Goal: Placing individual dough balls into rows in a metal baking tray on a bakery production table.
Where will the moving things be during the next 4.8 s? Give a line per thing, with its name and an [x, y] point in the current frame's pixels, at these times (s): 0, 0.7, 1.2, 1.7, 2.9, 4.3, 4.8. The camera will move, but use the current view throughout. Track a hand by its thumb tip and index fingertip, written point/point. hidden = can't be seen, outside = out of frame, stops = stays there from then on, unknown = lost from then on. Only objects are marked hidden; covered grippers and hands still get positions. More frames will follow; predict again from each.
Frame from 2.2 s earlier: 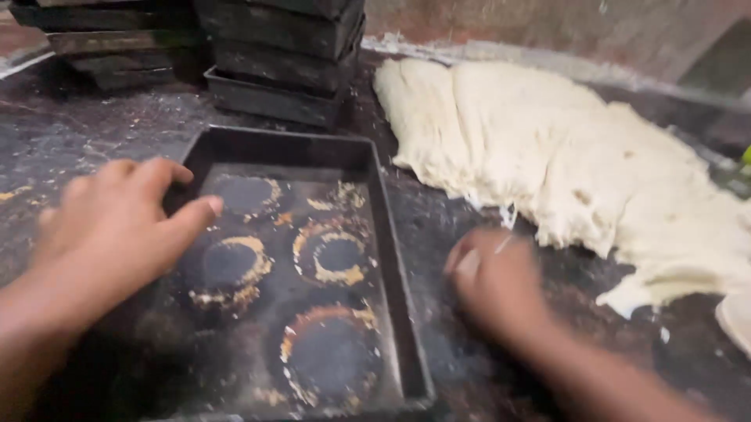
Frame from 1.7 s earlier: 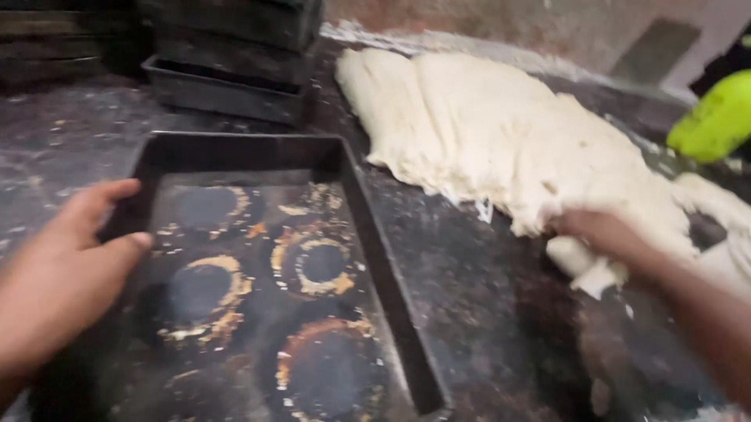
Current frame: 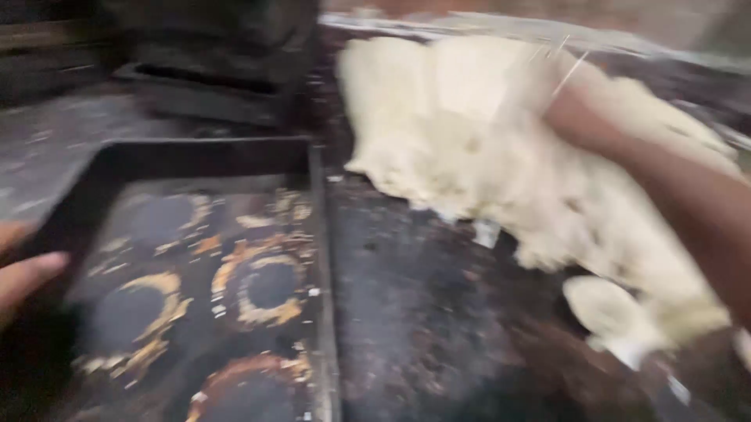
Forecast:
black metal baking tray: hidden [168, 321] [174, 293] [160, 326] [158, 350] [148, 342] [156, 344]
white dough ball: [600, 305] [600, 305] hidden hidden [441, 289] hidden [443, 288]
right hand: [537, 77]/[540, 61] [418, 97]/[449, 60] unknown

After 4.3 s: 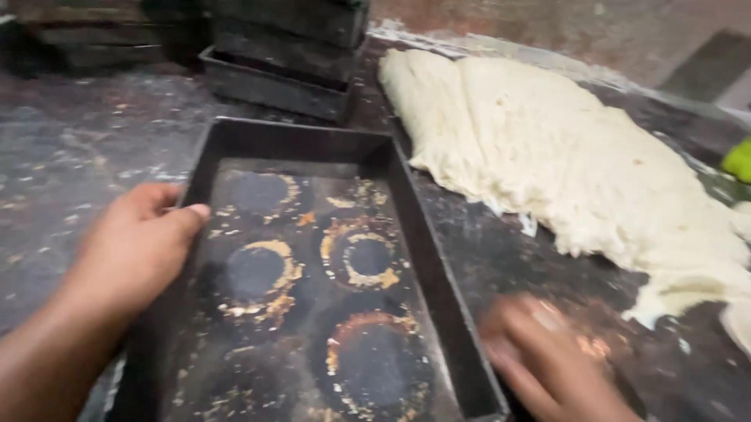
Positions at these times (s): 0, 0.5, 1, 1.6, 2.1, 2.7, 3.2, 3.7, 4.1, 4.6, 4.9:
black metal baking tray: [305, 279] [296, 286] [299, 278] [281, 277] [284, 275] [289, 272] [306, 280] [287, 284] [279, 279] [314, 285] [305, 278]
white dough ball: hidden [526, 252] [519, 266] [509, 283] hidden hidden hidden [548, 258] [535, 291] [472, 17] [251, 189]
left hand: [195, 213]/[193, 214] [196, 218]/[201, 223] [190, 215]/[190, 214] [177, 217]/[175, 213] unknown
right hand: [493, 311]/[491, 310] [504, 257]/[507, 255] [504, 327]/[506, 315] [507, 268]/[512, 270] [531, 321]/[527, 308] [576, 246]/[574, 238] [512, 295]/[514, 286] [523, 276]/[525, 269] [525, 296]/[525, 269] [453, 68]/[451, 55] [268, 195]/[266, 152]

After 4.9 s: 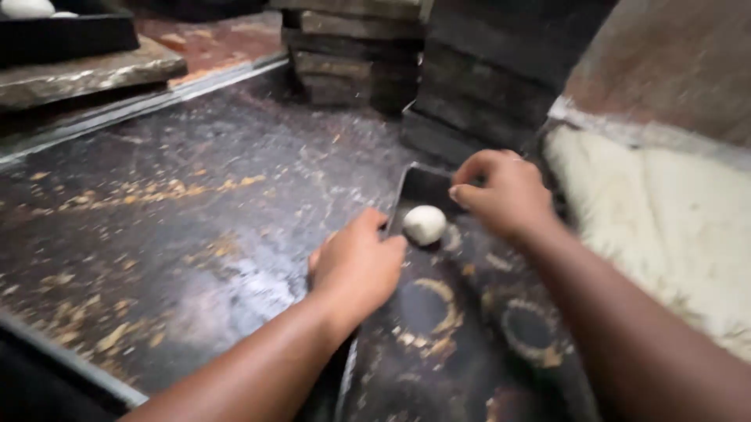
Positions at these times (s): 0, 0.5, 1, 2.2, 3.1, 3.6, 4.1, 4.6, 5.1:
black metal baking tray: [464, 316] [438, 307] [443, 312] [409, 293] [446, 308] [420, 302] [403, 299] [464, 325] [465, 319]
white dough ball: hidden hidden outside outside [750, 396] outside outside [639, 198] [530, 249]
left hand: [391, 235]/[373, 217] [380, 229]/[369, 223] [380, 229]/[373, 228] [362, 219]/[355, 218] [380, 228]/[372, 221] [363, 222]/[356, 220] [352, 222]/[344, 221] [395, 234]/[382, 220] [392, 229]/[380, 218]
right hand: [437, 229]/[441, 190] outside outside outside [703, 403]/[708, 407] outside outside/[736, 413] [623, 241]/[630, 222] [707, 402]/[743, 377]

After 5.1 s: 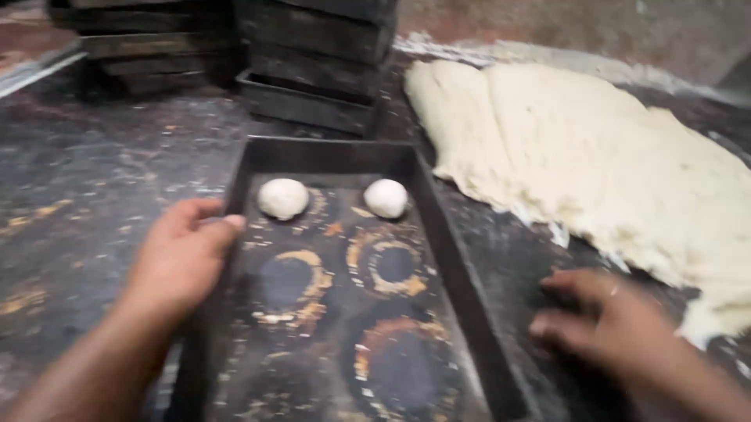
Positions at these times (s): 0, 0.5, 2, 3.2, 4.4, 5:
black metal baking tray: [338, 284] [317, 272] [326, 285] [323, 279] [313, 260] [320, 292]
white dough ball: hidden [587, 311] [574, 358] [557, 276] hidden [593, 373]
left hand: [231, 220]/[223, 211] [222, 212]/[219, 209] [227, 218]/[224, 215] [225, 219]/[221, 217] [226, 203]/[224, 206] [232, 220]/[222, 209]
right hand: [537, 282]/[561, 252] [581, 294]/[571, 282] [542, 322]/[542, 302] [570, 299]/[592, 287] unknown

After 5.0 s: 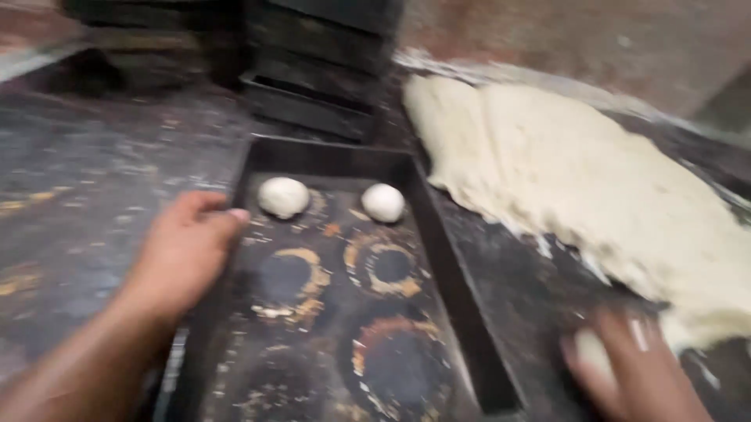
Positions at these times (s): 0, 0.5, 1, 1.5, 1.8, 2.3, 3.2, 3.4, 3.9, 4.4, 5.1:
black metal baking tray: [331, 281] [326, 270] [320, 273] [318, 265] [319, 268] [304, 265] [339, 274] [333, 271] [323, 276] [325, 267] [303, 275]
white dough ball: [593, 354] [572, 293] [554, 242] [585, 311] [591, 306] [578, 295] [295, 271] stops
white dough ball: hidden hidden hidden hidden hidden hidden hidden hidden [521, 223] [502, 267] [531, 264]
left hand: [243, 209]/[230, 199] [222, 207]/[219, 205] [219, 211]/[214, 206] [228, 206]/[227, 205] [223, 210]/[219, 207] [211, 205]/[205, 202] [244, 205]/[231, 197] [231, 206]/[225, 202] [233, 207]/[229, 205] [231, 206]/[226, 203] [208, 213]/[202, 212]
right hand: [562, 341]/[568, 320] [552, 291]/[558, 278] [540, 228]/[535, 220] [554, 289]/[562, 283] [559, 287]/[563, 280] [567, 300]/[566, 271] [339, 242]/[344, 234] [510, 232]/[515, 215] [521, 215]/[521, 216] [503, 266]/[517, 265] [550, 200]/[548, 186]

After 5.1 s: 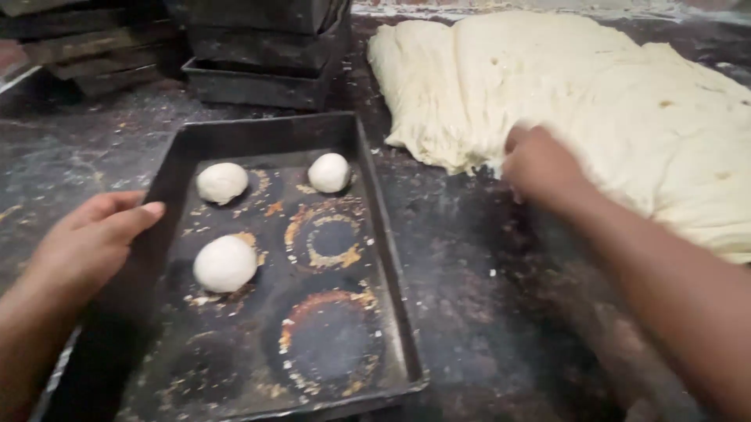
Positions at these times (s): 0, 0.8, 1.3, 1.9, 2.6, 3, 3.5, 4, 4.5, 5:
black metal baking tray: [264, 260] [281, 252] [276, 264] [277, 252] [271, 253] [282, 264] [281, 258] [270, 255] [279, 259] [283, 261]
white dough ball: [495, 234] [533, 227] [539, 303] [568, 278] [341, 225] [345, 234] stops
small piece of white dough: hidden hidden hidden hidden hidden hidden [530, 292] [501, 226] [509, 237] [518, 248]
left hand: [153, 207]/[154, 206] [170, 202]/[173, 199] [165, 203]/[170, 203] [168, 199]/[168, 198] [163, 198]/[162, 191] [164, 203]/[170, 200] [164, 200]/[170, 200] [160, 198]/[168, 196] [164, 202]/[167, 201] [158, 205]/[163, 202]
right hand: [515, 162]/[514, 147] [504, 243]/[511, 239] [500, 271]/[505, 260] [545, 282]/[545, 242] [354, 202]/[356, 190] [505, 136]/[527, 110] [513, 285]/[516, 276] [482, 249]/[496, 248] [493, 308]/[488, 276] [494, 227]/[488, 227]

